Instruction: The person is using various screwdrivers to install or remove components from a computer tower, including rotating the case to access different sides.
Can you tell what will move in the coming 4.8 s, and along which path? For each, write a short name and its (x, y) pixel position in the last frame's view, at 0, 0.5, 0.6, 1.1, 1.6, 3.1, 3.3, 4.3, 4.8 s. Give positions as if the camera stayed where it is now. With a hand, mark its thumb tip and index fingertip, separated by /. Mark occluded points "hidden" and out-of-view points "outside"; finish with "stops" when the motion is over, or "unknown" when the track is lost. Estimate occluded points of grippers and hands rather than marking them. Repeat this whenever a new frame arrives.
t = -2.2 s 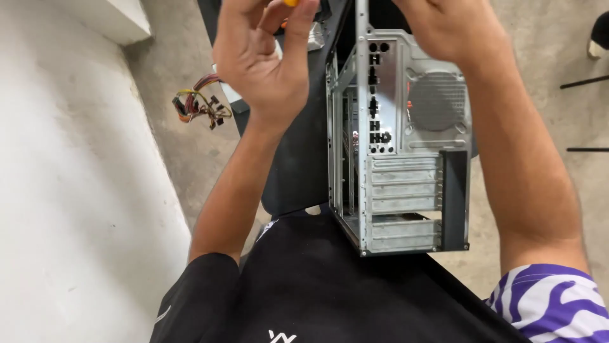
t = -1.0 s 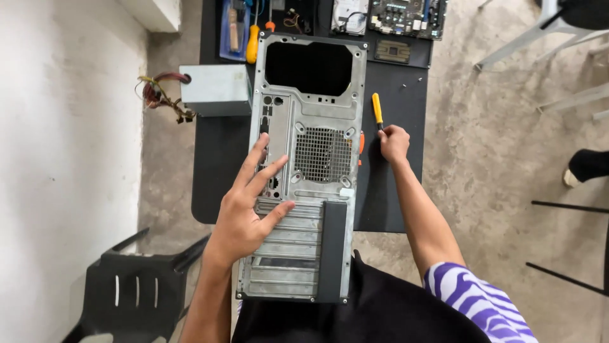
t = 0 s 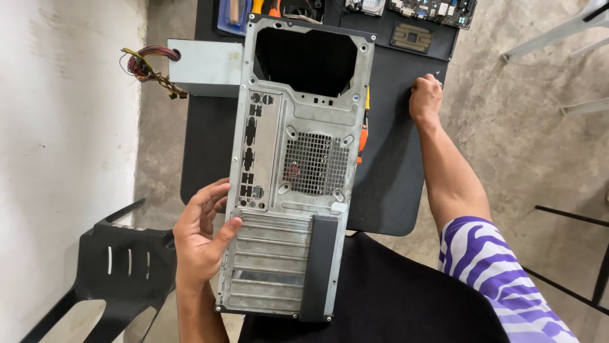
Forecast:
large orange-handled screwdriver: (363, 142) (363, 142) (357, 146) (407, 165) outside (7, 231) (7, 234) (81, 158) (151, 149)
small metal screw: hidden hidden hidden hidden hidden (147, 290) (130, 299) (188, 174) hidden
left hand: (238, 219)/(225, 189) (231, 205)/(221, 177) (232, 203)/(224, 176) (210, 200)/(211, 182) (153, 320)/(181, 299) (75, 186)/(92, 170) (85, 185)/(101, 171) (124, 147)/(113, 135) (196, 150)/(196, 133)
right hand: (417, 88)/(412, 89) (353, 151)/(356, 152) (346, 157)/(350, 156) (393, 181)/(402, 181) outside (183, 268)/(183, 274) (173, 273)/(170, 283) (218, 203)/(223, 181) (182, 156)/(174, 107)

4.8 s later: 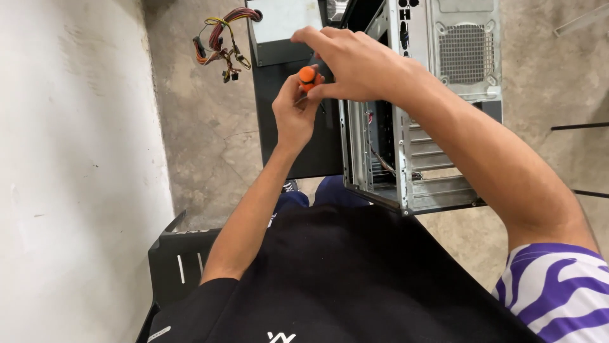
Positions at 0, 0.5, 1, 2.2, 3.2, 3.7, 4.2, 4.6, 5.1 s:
large orange-handled screwdriver: (308, 79) (334, 59) (337, 63) hidden (349, 83) (349, 83) (348, 91) (347, 98) (347, 99)
left hand: (322, 88)/(316, 73) (323, 119)/(318, 106) (339, 121)/(338, 120) (342, 121)/(341, 120) (342, 121)/(334, 108) (343, 121)/(335, 109) (344, 122)/(337, 106) stops
right hand: (313, 95)/(299, 47) (333, 53)/(334, 39) (335, 63)/(338, 47) (357, 90)/(357, 87) (355, 84)/(358, 80) (354, 82)/(359, 77) (362, 81)/(363, 87) (358, 87)/(361, 89) (363, 83)/(363, 92)

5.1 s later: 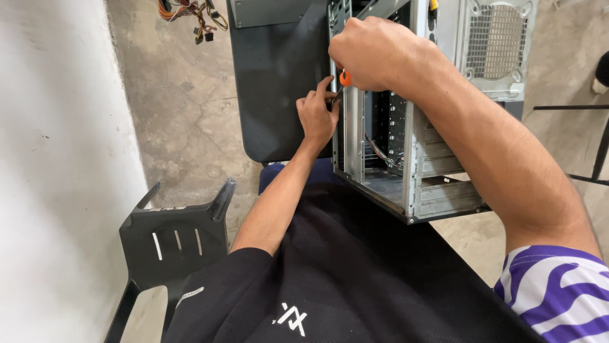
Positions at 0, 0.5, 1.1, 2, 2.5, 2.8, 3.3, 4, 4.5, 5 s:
large orange-handled screwdriver: (344, 78) (343, 73) (342, 72) (341, 70) (343, 73) (342, 69) (345, 70) (341, 58) stops
left hand: (336, 102)/(332, 80) (325, 94)/(339, 84) (325, 93)/(337, 86) (318, 85)/(325, 94) (318, 86)/(325, 94) (321, 97)/(330, 92) (330, 92)/(333, 90) (321, 91)/(317, 95) (313, 90)/(315, 87) (312, 91)/(315, 74)
right hand: (364, 61)/(364, 72) (362, 59)/(364, 68) (368, 59)/(368, 70) (366, 57)/(365, 67) (370, 60)/(365, 72) (368, 58)/(360, 64) (362, 58)/(366, 58) (359, 52)/(360, 52) (355, 54)/(353, 53) (352, 56)/(349, 52)

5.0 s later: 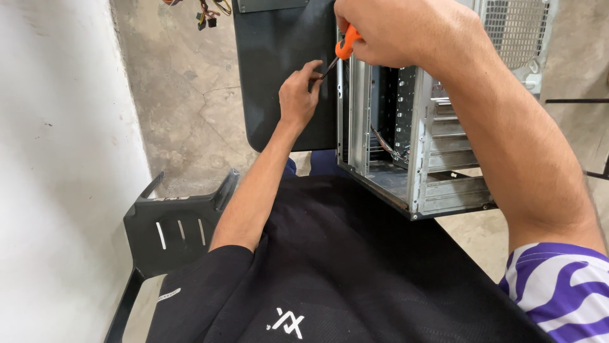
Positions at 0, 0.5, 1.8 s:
right hand: (362, 42)/(358, 38) (362, 42)/(358, 37) (371, 38)/(381, 49)

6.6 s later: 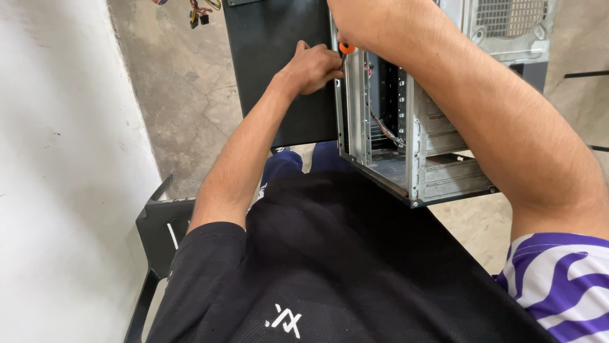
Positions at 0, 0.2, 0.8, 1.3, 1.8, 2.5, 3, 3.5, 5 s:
large orange-handled screwdriver: hidden (348, 45) (344, 43) hidden hidden (340, 57) (339, 60) (338, 54) (340, 46)
left hand: (342, 73)/(328, 79) (344, 72)/(331, 77) (335, 77)/(334, 72) (330, 77)/(339, 51) (332, 79)/(336, 70) (338, 74)/(336, 75) (344, 85)/(344, 58) (331, 60)/(334, 61) (357, 47)/(345, 41)

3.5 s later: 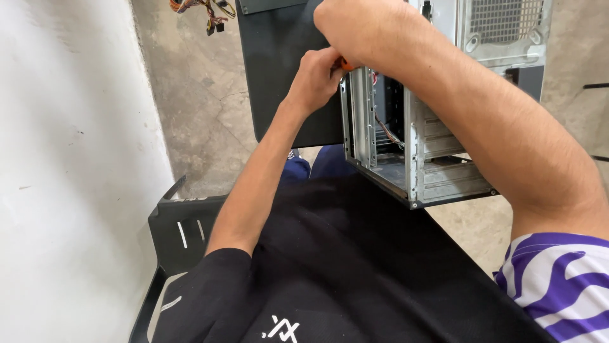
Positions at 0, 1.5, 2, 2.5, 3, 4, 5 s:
left hand: (339, 71)/(341, 72) (363, 58)/(351, 53) (369, 63)/(349, 44) (363, 57)/(343, 52) (360, 61)/(339, 58) (357, 59)/(356, 62) (350, 53)/(350, 55)
right hand: (360, 47)/(359, 49) (367, 40)/(368, 54) (360, 41)/(360, 53) (353, 50)/(354, 53) (355, 49)/(355, 54) (369, 41)/(360, 50) (352, 38)/(352, 44)

